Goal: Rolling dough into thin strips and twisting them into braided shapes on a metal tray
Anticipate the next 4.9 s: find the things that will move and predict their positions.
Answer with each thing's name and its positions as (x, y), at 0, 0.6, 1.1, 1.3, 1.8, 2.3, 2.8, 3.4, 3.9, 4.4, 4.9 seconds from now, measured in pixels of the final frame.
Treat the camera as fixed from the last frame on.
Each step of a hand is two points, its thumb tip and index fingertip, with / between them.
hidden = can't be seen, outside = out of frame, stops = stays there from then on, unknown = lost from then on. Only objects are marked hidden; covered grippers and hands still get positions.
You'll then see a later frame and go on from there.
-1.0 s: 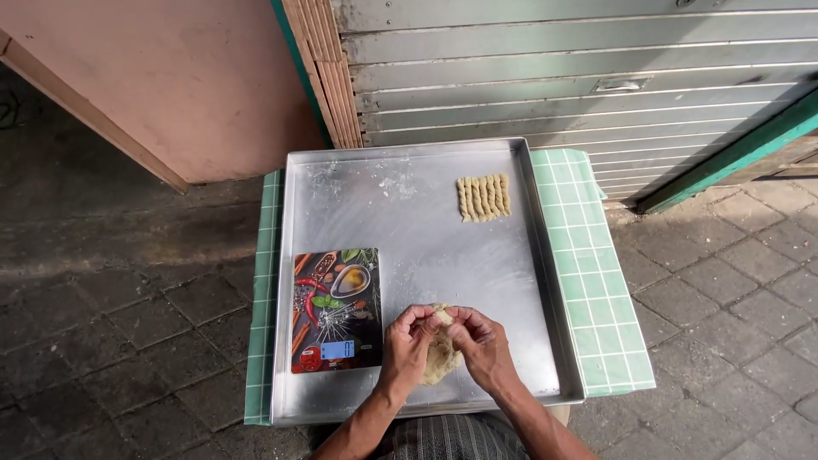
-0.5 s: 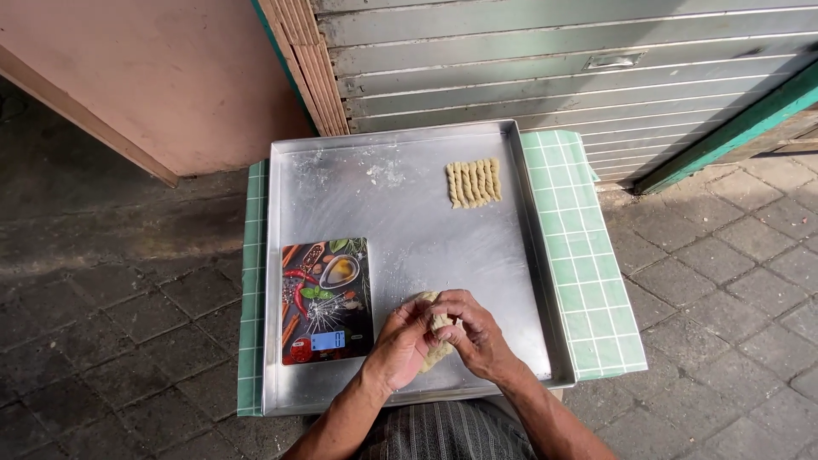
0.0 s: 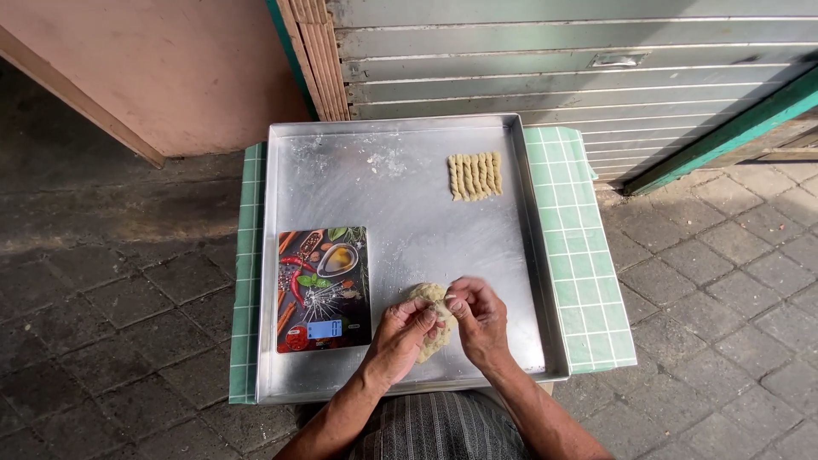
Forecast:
small piece of dough: (442, 308) (438, 311) (438, 307) (444, 316) (437, 309) (426, 303) (430, 300) (442, 296) (441, 295) (432, 290) (434, 293)
left hand: (435, 314)/(444, 308) (436, 317)/(437, 302) (428, 304)/(435, 314) (429, 309)/(433, 324) (427, 311)/(432, 306) (425, 306)/(424, 302) (418, 295)/(427, 300) (432, 290)/(441, 297) (434, 295)/(434, 287) (425, 286)/(417, 271) (419, 289)/(421, 282)
right hand: (450, 300)/(453, 288) (440, 304)/(435, 317) (434, 317)/(436, 308) (437, 317)/(437, 325) (425, 314)/(430, 305) (438, 290)/(433, 302) (427, 297)/(426, 306) (444, 287)/(451, 291) (444, 292)/(439, 286) (425, 296)/(426, 290) (442, 287)/(442, 281)

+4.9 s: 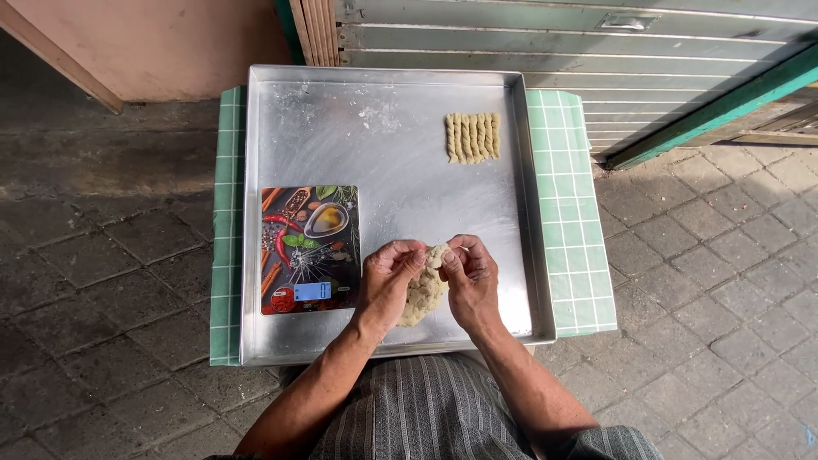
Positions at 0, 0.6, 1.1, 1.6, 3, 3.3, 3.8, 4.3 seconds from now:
left hand: (422, 253)/(423, 245) (436, 261)/(434, 254) (426, 252)/(434, 253) (422, 252)/(425, 249) (436, 249)/(434, 246) (428, 249)/(433, 248) (437, 256)/(449, 248) (441, 248)/(439, 243)
right hand: (444, 251)/(444, 245) (443, 256)/(433, 270) (445, 255)/(440, 244) (433, 255)/(436, 251) (448, 258)/(446, 257) (443, 258)/(447, 249) stops

